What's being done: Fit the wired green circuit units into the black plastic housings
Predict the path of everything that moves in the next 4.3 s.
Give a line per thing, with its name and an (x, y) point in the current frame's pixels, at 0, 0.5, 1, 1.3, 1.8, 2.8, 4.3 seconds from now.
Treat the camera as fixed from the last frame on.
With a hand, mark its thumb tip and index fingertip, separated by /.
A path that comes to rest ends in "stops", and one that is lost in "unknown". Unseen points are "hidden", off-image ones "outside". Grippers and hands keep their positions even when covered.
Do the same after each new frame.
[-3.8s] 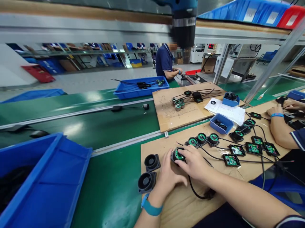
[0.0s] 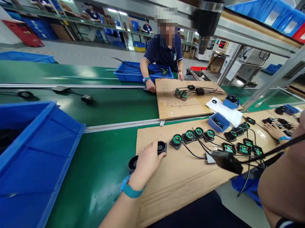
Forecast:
wired green circuit unit: (183, 119) (188, 151) (182, 148) (178, 150) (182, 152) (173, 155) (175, 157)
black plastic housing: (161, 148) (170, 150) (170, 151) (171, 152) (174, 155) (168, 159) (172, 161)
left hand: (163, 154)/(159, 144) (172, 156)/(169, 150) (172, 154)/(172, 143) (170, 154)/(173, 144) (175, 159)/(176, 148) (152, 142)/(159, 140) (172, 166)/(171, 163)

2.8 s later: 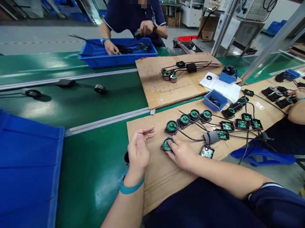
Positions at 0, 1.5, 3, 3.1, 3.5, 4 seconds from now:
wired green circuit unit: (168, 144) (168, 147) (158, 146) (158, 146) (158, 147) (162, 147)
black plastic housing: (165, 147) (169, 149) (157, 149) (158, 150) (159, 151) (161, 148)
left hand: (139, 135)/(150, 131) (170, 153)/(168, 151) (160, 155)/(156, 144) (159, 155)/(156, 143) (164, 156)/(156, 144) (170, 155)/(161, 142)
right hand: (168, 153)/(169, 142) (207, 150)/(200, 147) (163, 172)/(157, 148) (162, 165)/(158, 147) (164, 159)/(158, 147) (165, 152)/(155, 147)

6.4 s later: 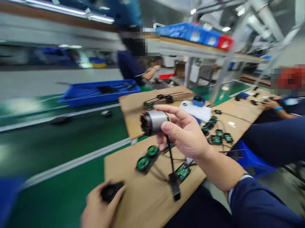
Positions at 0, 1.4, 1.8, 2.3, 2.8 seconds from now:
wired green circuit unit: (155, 123) (127, 190) (129, 189) (125, 181) (141, 171)
black plastic housing: (111, 191) (106, 200) (109, 199) (104, 197) (113, 191)
left hand: (127, 182)/(115, 180) (116, 200)/(108, 187) (116, 199)/(112, 187) (122, 192)/(107, 187) (124, 190)/(111, 186)
right hand: (166, 123)/(158, 106) (115, 205)/(112, 188) (112, 204)/(121, 185) (106, 194)/(119, 178) (127, 183)/(132, 167)

